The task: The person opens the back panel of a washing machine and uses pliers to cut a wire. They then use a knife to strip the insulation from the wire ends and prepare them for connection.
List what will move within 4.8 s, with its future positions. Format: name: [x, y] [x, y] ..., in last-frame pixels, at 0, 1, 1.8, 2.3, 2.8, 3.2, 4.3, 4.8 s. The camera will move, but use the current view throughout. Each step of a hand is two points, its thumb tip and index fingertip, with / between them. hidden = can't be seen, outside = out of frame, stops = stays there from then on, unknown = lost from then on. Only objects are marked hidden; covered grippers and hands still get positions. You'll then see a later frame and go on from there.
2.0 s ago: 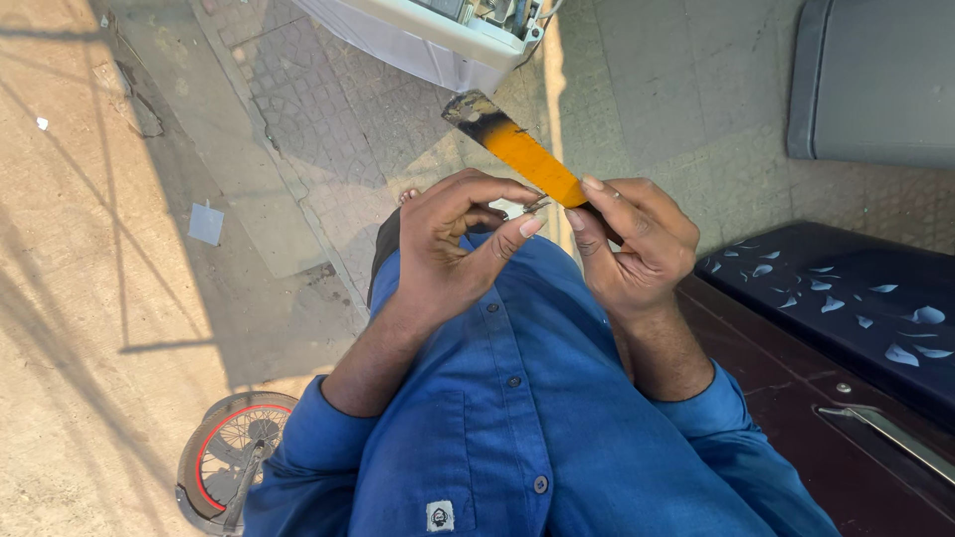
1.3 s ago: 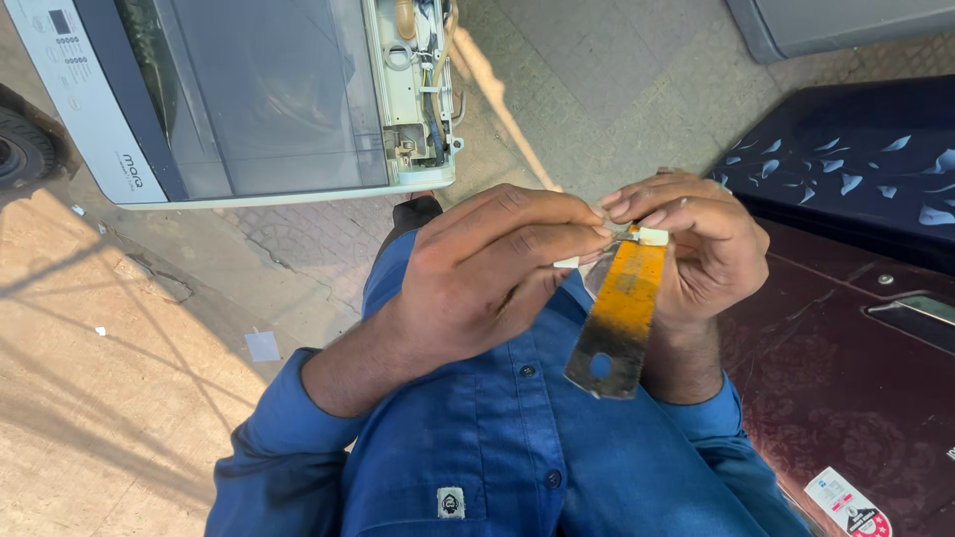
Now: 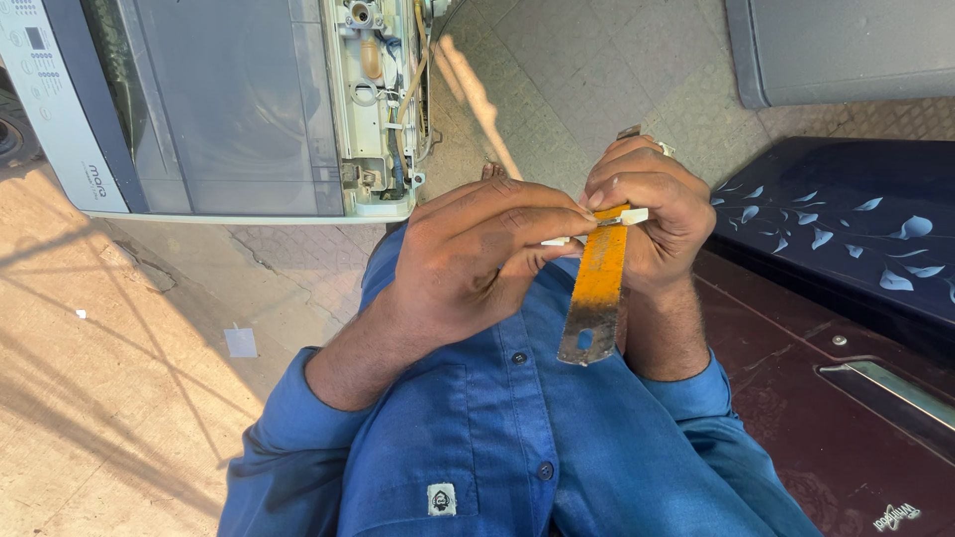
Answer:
orange and black hacksaw blade knife: [606, 254] [556, 242] [627, 171] [591, 156] [604, 169] [587, 169] [568, 149] [552, 162]
small white switch with metal contact strips: [600, 227] [522, 227] [506, 161] [543, 191] [559, 213] [560, 206] [545, 191] [535, 177]
left hand: [571, 248]/[582, 223] [528, 241]/[530, 206] [490, 204]/[477, 145] [521, 212]/[514, 170] [538, 233]/[533, 190] [542, 223]/[519, 168] [529, 205]/[472, 166] [511, 191]/[460, 166]
right hand: [576, 214]/[601, 199] [572, 264]/[559, 247] [619, 204]/[644, 116] [588, 245]/[567, 227] [587, 247]/[570, 231] [576, 237]/[566, 229] [564, 226]/[544, 224] [555, 227]/[539, 229]

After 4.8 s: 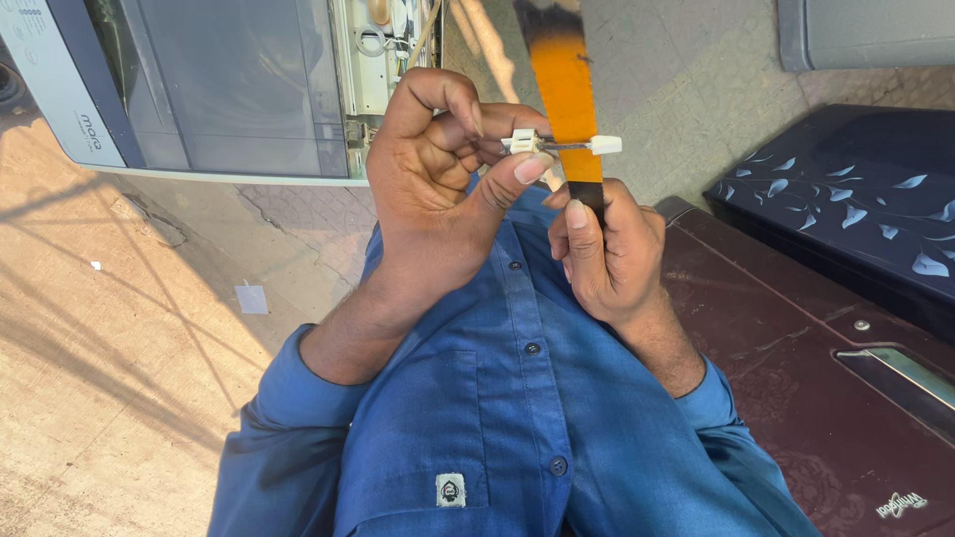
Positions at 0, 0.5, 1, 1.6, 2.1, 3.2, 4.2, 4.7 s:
orange and black hacksaw blade knife: [576, 127] [574, 119] [571, 114] [558, 117] [590, 116] [600, 114] [565, 123] [542, 123]
small white switch with metal contact strips: [557, 145] [572, 165] [571, 161] [560, 166] [590, 175] [559, 163] [548, 152] [539, 150]
left hand: [528, 160]/[471, 129] [542, 165]/[479, 133] [548, 172]/[510, 120] [529, 164]/[485, 124] [569, 195]/[549, 134] [535, 179]/[503, 121] [524, 170]/[477, 134] [524, 168]/[470, 137]
right hand: [575, 201]/[556, 203] [572, 200]/[556, 194] [575, 201]/[556, 197] [564, 202]/[550, 191] [587, 201]/[563, 204] [593, 190]/[580, 183] [573, 197]/[565, 190] [558, 194]/[552, 190]

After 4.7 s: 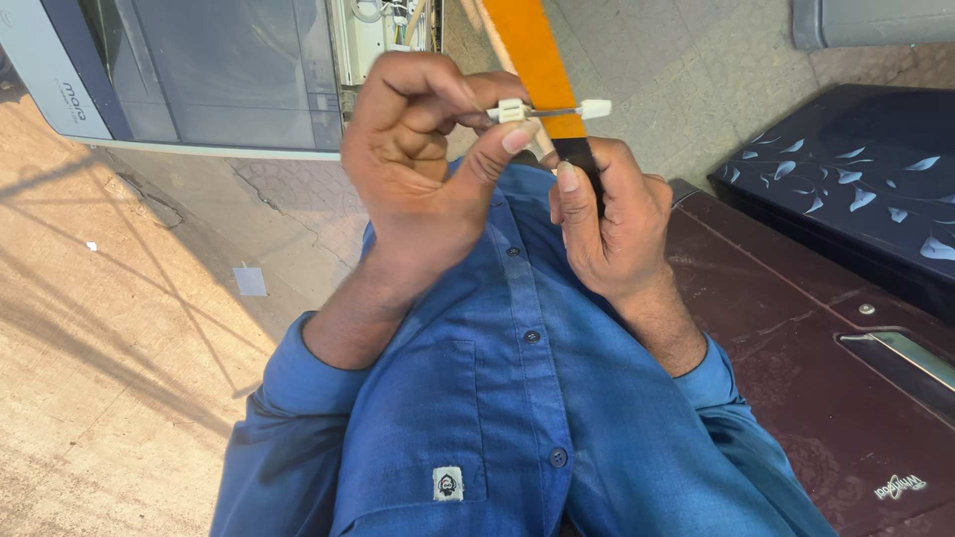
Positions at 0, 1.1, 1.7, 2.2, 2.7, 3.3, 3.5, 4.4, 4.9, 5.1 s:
orange and black hacksaw blade knife: [549, 87] [558, 86] [597, 87] [584, 91] [572, 84] [550, 74] [555, 78] [612, 100] [563, 105] [551, 104]
small white switch with metal contact strips: [546, 112] [554, 113] [548, 119] [553, 124] [544, 116] [563, 130] [574, 127] [612, 149] [557, 87] [547, 89]
left hand: [529, 132]/[472, 97] [527, 137]/[470, 102] [524, 141]/[462, 118] [527, 142]/[465, 115] [515, 139]/[451, 120] [543, 148]/[496, 119] [549, 135]/[485, 106] [602, 160]/[576, 110] [543, 119]/[525, 53] [542, 117]/[543, 72]
right hand: [564, 164]/[558, 161] [567, 175]/[543, 179] [594, 162]/[577, 161] [584, 168]/[568, 169] [574, 157]/[566, 151] [581, 167]/[576, 153] [588, 175]/[587, 156] [619, 180]/[607, 174] [586, 189]/[575, 172] [571, 192]/[561, 175]

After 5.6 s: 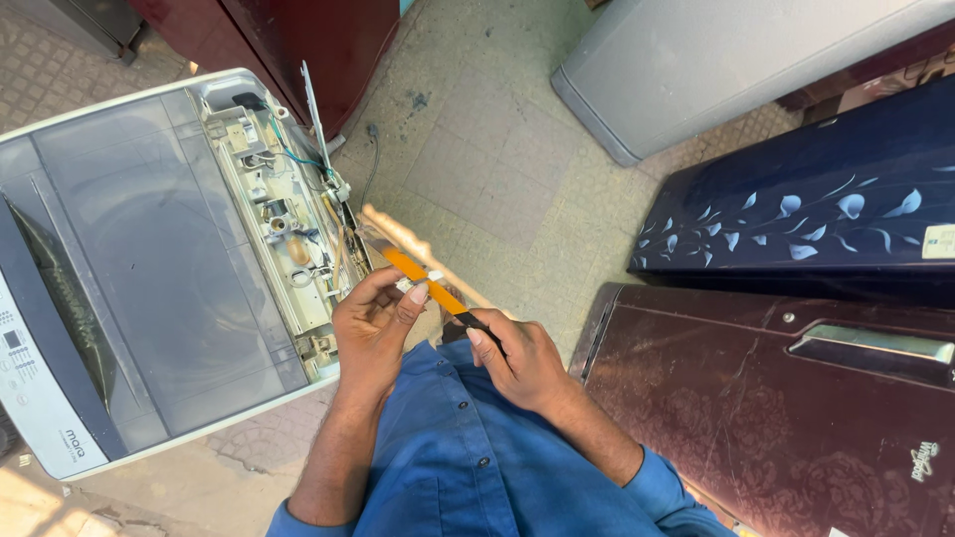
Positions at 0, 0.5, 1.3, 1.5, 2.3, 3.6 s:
orange and black hacksaw blade knife: [433, 289] [443, 272] [455, 269] [453, 275] [587, 259] [525, 283]
small white switch with metal contact strips: [418, 280] [450, 298] [456, 300] [454, 305] [467, 305] [437, 323]
left hand: [424, 292]/[414, 270] [447, 310]/[441, 281] [460, 311]/[452, 285] [458, 315]/[451, 291] [469, 320]/[464, 291] [439, 335]/[431, 315]
right hand: [472, 329]/[462, 312] [476, 323]/[464, 308] [482, 324]/[478, 285] [481, 332]/[475, 295] [525, 310]/[518, 294] [446, 324]/[460, 317]

